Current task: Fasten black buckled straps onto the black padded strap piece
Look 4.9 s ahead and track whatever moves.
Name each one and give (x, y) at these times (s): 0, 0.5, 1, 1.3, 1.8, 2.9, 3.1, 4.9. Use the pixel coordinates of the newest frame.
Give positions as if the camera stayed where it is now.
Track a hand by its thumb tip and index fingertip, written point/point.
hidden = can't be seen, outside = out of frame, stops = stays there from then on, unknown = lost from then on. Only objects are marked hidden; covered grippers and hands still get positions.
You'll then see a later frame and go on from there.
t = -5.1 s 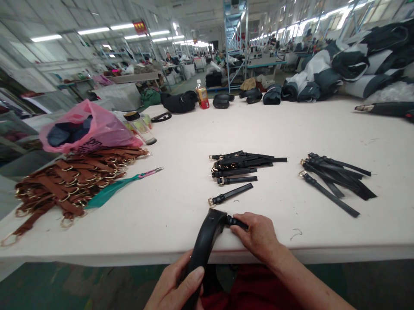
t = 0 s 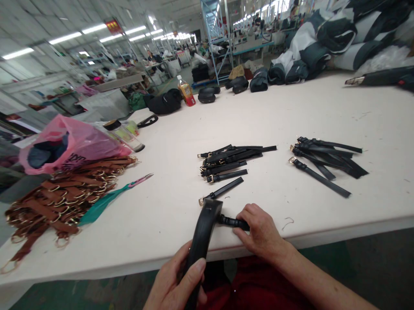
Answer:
black padded strap piece: hidden hidden (194, 244) (194, 245) (191, 252) (193, 253) (194, 251) hidden
right hand: (239, 228)/(240, 225) (234, 227)/(233, 219) (236, 225)/(233, 222) (232, 225)/(229, 219) (231, 225)/(227, 218) (232, 225)/(230, 221) (232, 226)/(229, 221) (231, 196)/(223, 188)

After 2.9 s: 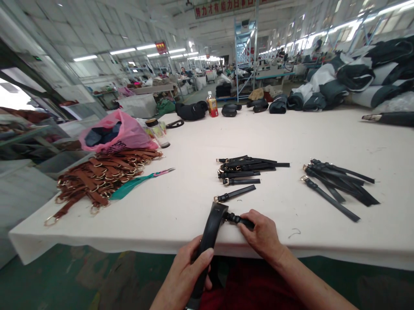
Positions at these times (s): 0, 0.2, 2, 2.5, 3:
black buckled strap: (235, 194) (235, 194) (234, 194) (244, 216) (247, 219)
right hand: (242, 224)/(240, 220) (241, 224)/(239, 220) (245, 198)/(238, 190) (233, 216)/(229, 213) (237, 220)/(235, 216)

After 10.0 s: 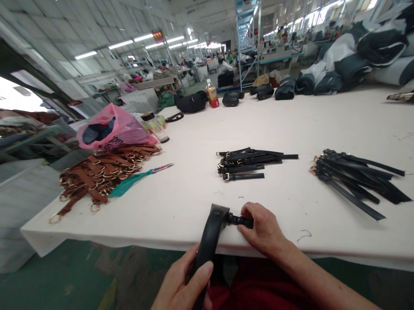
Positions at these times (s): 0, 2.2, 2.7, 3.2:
black padded strap piece: (210, 238) hidden (214, 229) (210, 237)
right hand: (245, 226)/(245, 219) (245, 225)/(243, 210) (245, 225)/(244, 212) (245, 226)/(245, 220)

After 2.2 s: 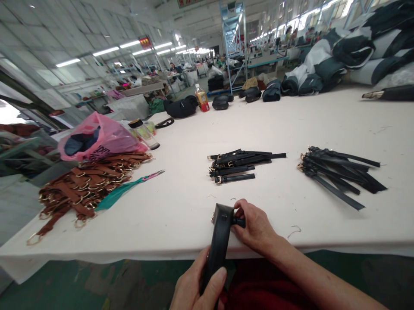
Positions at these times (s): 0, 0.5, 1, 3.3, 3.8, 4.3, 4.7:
black padded strap piece: hidden (205, 233) (202, 242) hidden hidden (205, 239) (203, 241)
right hand: (238, 226)/(235, 211) (238, 227)/(236, 214) (238, 227)/(237, 222) (255, 214)/(248, 212) (228, 220)/(226, 215) (234, 218)/(232, 215) (240, 219)/(237, 217)

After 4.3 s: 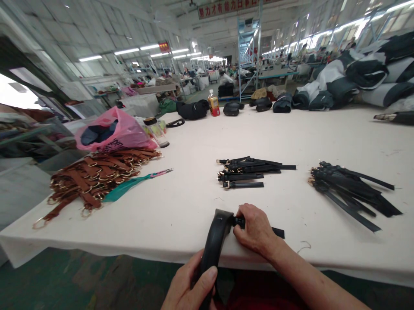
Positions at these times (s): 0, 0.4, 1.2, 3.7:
black padded strap piece: (214, 243) (213, 244) (212, 247) (232, 239)
left hand: (217, 264)/(218, 251) (217, 262)/(219, 252) (217, 267)/(218, 256) (238, 253)/(239, 253)
right hand: (242, 225)/(241, 222) (248, 227)/(245, 224) (243, 225)/(240, 228) (250, 228)/(251, 228)

